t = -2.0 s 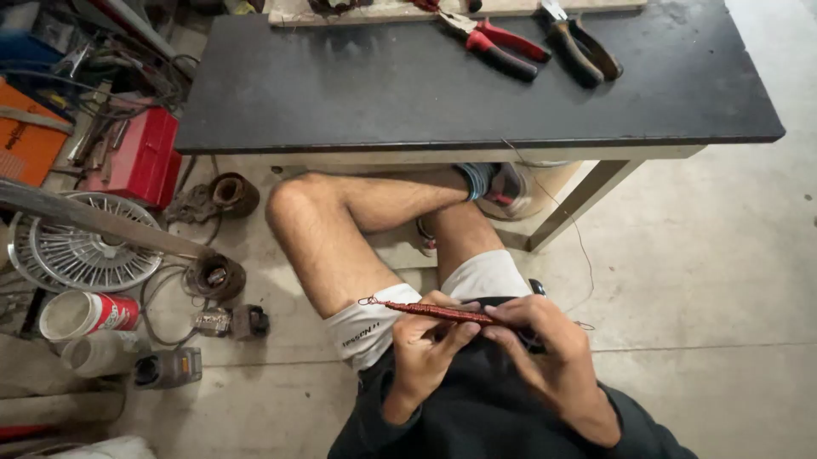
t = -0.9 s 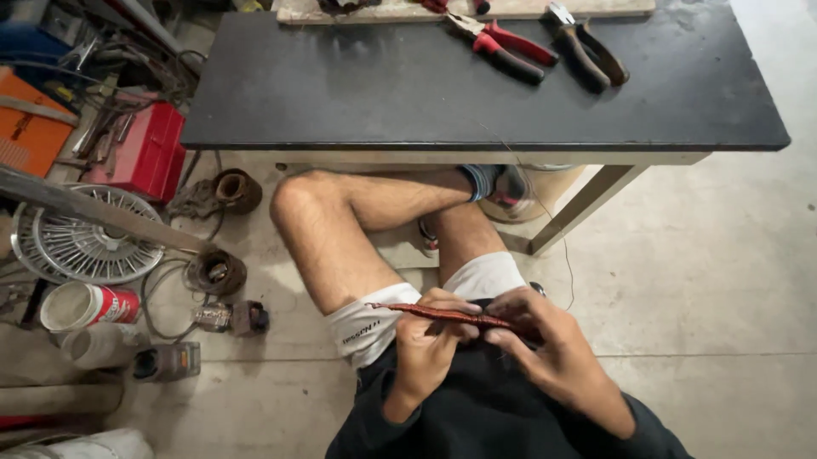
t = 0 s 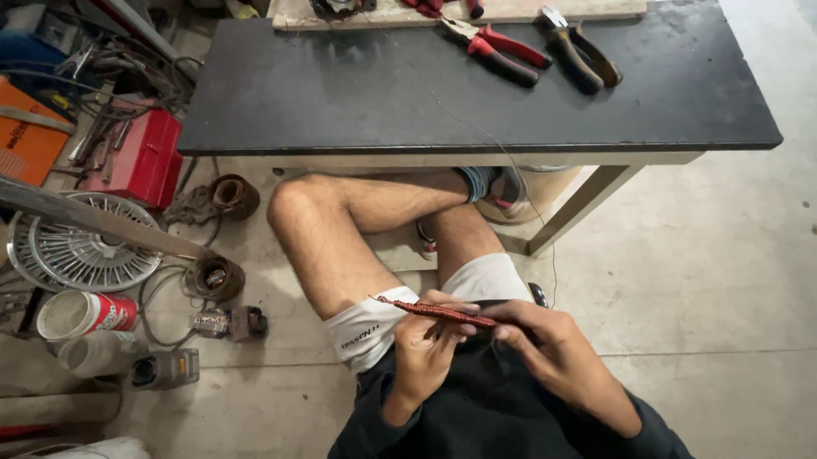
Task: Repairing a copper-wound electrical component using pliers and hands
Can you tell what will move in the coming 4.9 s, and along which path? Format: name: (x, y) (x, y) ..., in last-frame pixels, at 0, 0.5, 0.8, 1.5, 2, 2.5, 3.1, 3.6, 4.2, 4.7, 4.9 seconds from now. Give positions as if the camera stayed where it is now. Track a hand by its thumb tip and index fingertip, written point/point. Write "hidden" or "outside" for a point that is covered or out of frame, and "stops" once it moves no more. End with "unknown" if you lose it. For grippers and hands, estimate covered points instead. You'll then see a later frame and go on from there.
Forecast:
long wound copper wire bundle: (475, 320) (499, 319) (491, 322) (439, 289) (437, 290) (442, 289) (434, 291) (431, 292) (446, 282) (451, 278) (444, 281)
left hand: (472, 320)/(476, 313) (486, 332)/(503, 310) (484, 345)/(495, 335) (479, 314)/(487, 308) (472, 317)/(480, 314) (476, 321)/(483, 320) (471, 321)/(475, 321) (483, 328)/(470, 321) (479, 324)/(473, 312) (477, 319)/(492, 309) (477, 322)/(478, 310)
right hand: (497, 334)/(482, 321) (509, 306)/(503, 295) (499, 317)/(487, 303) (487, 328)/(493, 306) (488, 333)/(474, 333) (494, 320)/(481, 349) (489, 328)/(490, 349) (489, 333)/(478, 318) (495, 318)/(472, 343) (493, 318)/(481, 346) (495, 319)/(478, 346)

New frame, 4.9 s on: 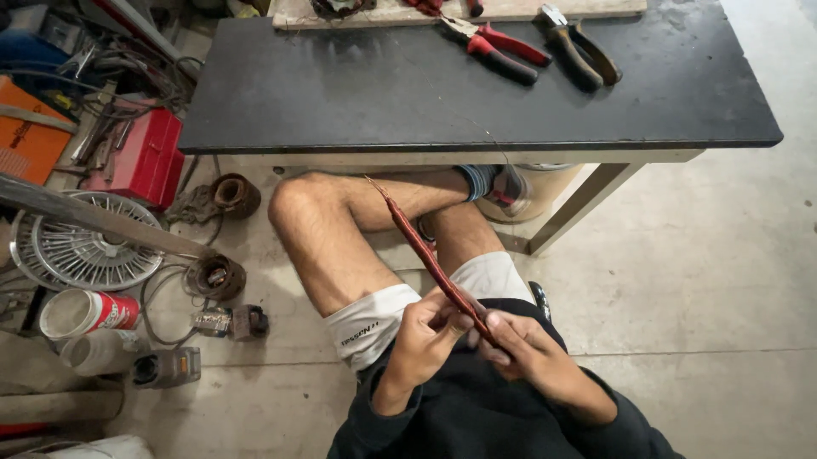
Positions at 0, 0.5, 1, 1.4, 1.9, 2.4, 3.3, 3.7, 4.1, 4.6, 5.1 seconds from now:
long wound copper wire bundle: (442, 279) (442, 279) (449, 282) (442, 280) (443, 279) (437, 292) (431, 296) (438, 281) (430, 287) (438, 277) (433, 293)
left hand: (474, 320)/(476, 308) (475, 313)/(476, 303) (476, 321)/(467, 302) (475, 318)/(479, 304) (467, 324)/(477, 310) (473, 323)/(467, 313) (476, 324)/(463, 322) (470, 323)/(484, 312) (474, 322)/(462, 308) (466, 319)/(483, 303) (472, 321)/(467, 308)
right hand: (493, 317)/(476, 344) (484, 329)/(469, 326) (488, 325)/(464, 325) (485, 330)/(472, 321) (488, 321)/(496, 350) (487, 329)/(475, 327) (486, 323)/(473, 322) (488, 321)/(501, 351) (478, 330)/(471, 316) (491, 316)/(496, 345) (484, 325)/(479, 309)

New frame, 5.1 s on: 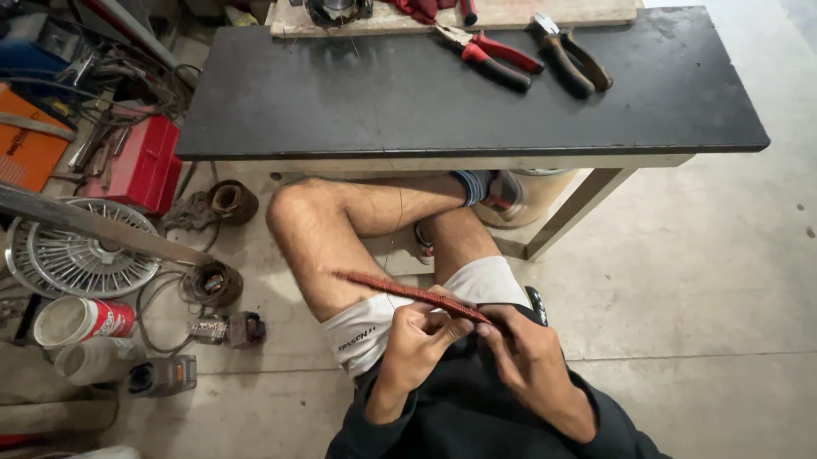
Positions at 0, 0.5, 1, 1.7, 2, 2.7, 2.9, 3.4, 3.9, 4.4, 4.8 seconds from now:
long wound copper wire bundle: (431, 298) (439, 282) (430, 300) (430, 287) (436, 283) (433, 297) (428, 297) (441, 282) (428, 296) (437, 294) (430, 288)
left hand: (471, 326)/(466, 313) (470, 335)/(486, 315) (478, 329)/(463, 320) (474, 323)/(466, 313) (473, 323)/(469, 320) (476, 330)/(470, 316) (478, 323)/(466, 320) (472, 328)/(484, 321) (477, 324)/(467, 317) (469, 326)/(469, 311) (474, 326)/(473, 308)
right hand: (482, 330)/(477, 314) (492, 327)/(504, 354) (486, 328)/(473, 330) (481, 332)/(475, 324) (490, 322)/(482, 353) (492, 325)/(479, 316) (485, 335)/(481, 313) (488, 329)/(483, 348) (489, 328)/(470, 323) (486, 316)/(471, 346) (482, 332)/(474, 319)

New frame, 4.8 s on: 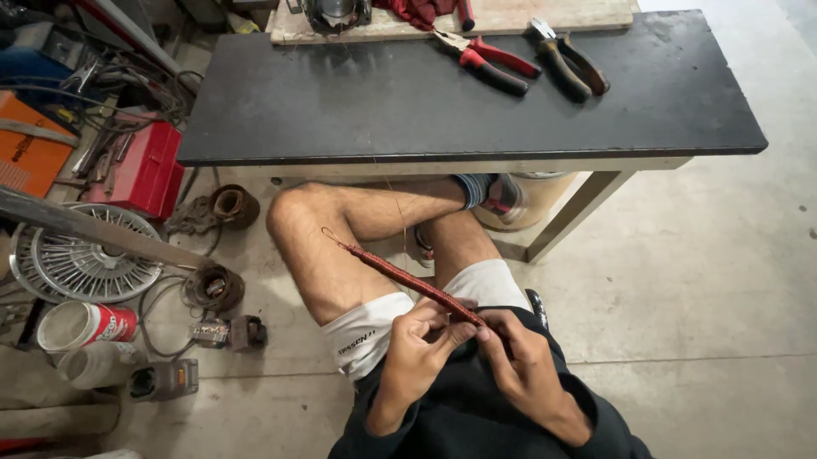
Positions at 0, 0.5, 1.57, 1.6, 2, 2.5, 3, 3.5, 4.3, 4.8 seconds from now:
long wound copper wire bundle: (430, 292) (440, 286) (434, 280) (439, 284) (433, 290) (436, 278) (421, 289) (437, 277) (432, 279) (430, 286)
left hand: (474, 329)/(473, 311) (471, 330)/(476, 317) (468, 325)/(474, 319) (469, 325)/(476, 318) (477, 320)/(473, 313) (464, 319)/(472, 310) (469, 320)/(464, 309) (474, 322)/(463, 282) (469, 313)/(467, 278) (460, 326)/(452, 281)
right hand: (482, 335)/(474, 323) (491, 327)/(480, 355) (486, 323)/(480, 353) (487, 322)/(486, 355) (483, 335)/(477, 313) (490, 324)/(473, 345) (473, 332)/(467, 315) (479, 328)/(487, 310) (482, 328)/(475, 317) (483, 327)/(490, 352)

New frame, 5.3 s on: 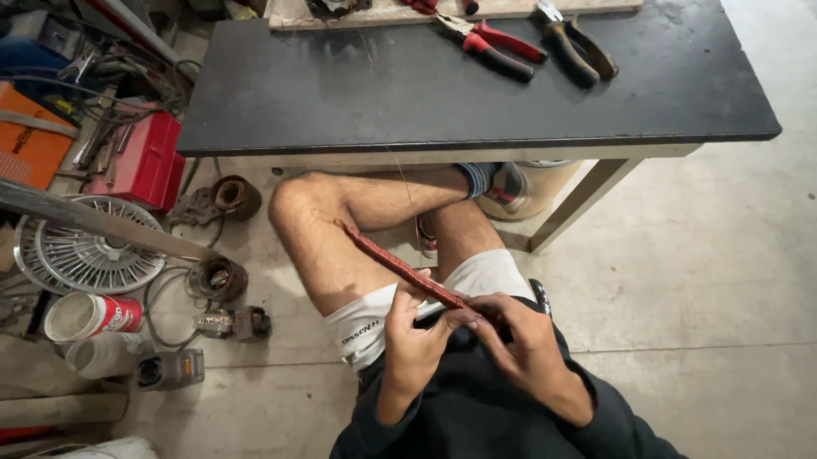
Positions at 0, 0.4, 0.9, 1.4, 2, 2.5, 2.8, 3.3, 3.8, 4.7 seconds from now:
long wound copper wire bundle: (420, 282) (422, 262) (420, 250) (407, 266) (382, 282) (374, 274) (372, 274) (355, 268) (359, 273) (356, 276)
left hand: (470, 314)/(434, 275) (457, 301)/(457, 287) (455, 300)/(444, 275) (450, 301)/(447, 280) (448, 301)/(436, 273) (429, 290)/(414, 268) (419, 287)/(406, 266) (399, 280)/(376, 258) (406, 284)/(382, 267) (406, 283)/(386, 270)
right hand: (472, 323)/(469, 303) (474, 312)/(460, 316) (474, 301)/(458, 295) (467, 294)/(453, 321) (459, 312)/(448, 298) (451, 293)/(440, 292) (443, 298)/(439, 283) (421, 293)/(422, 281) (439, 301)/(441, 284) (422, 298)/(424, 281)

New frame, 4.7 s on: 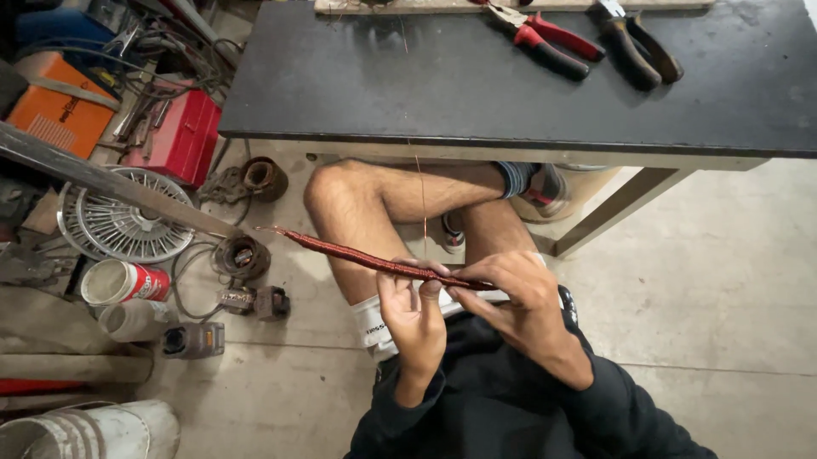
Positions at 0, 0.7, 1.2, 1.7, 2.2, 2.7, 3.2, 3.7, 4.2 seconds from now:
long wound copper wire bundle: (389, 266) (387, 265) (386, 266) (392, 266) (386, 271) (371, 283) (363, 299) (357, 289) (355, 285)
left hand: (439, 278)/(420, 263) (426, 272)/(410, 257) (425, 273)/(405, 258) (437, 275)/(417, 260) (444, 283)/(431, 257) (436, 285)/(406, 272) (403, 290)/(395, 274) (400, 281)/(391, 275) (382, 282)/(386, 267)
right hand: (455, 294)/(459, 277) (462, 293)/(468, 274) (467, 294)/(473, 276) (465, 298)/(469, 281) (463, 291)/(461, 276) (455, 288)/(450, 287) (454, 286)/(446, 268) (451, 284)/(450, 274) (446, 274)/(446, 279)

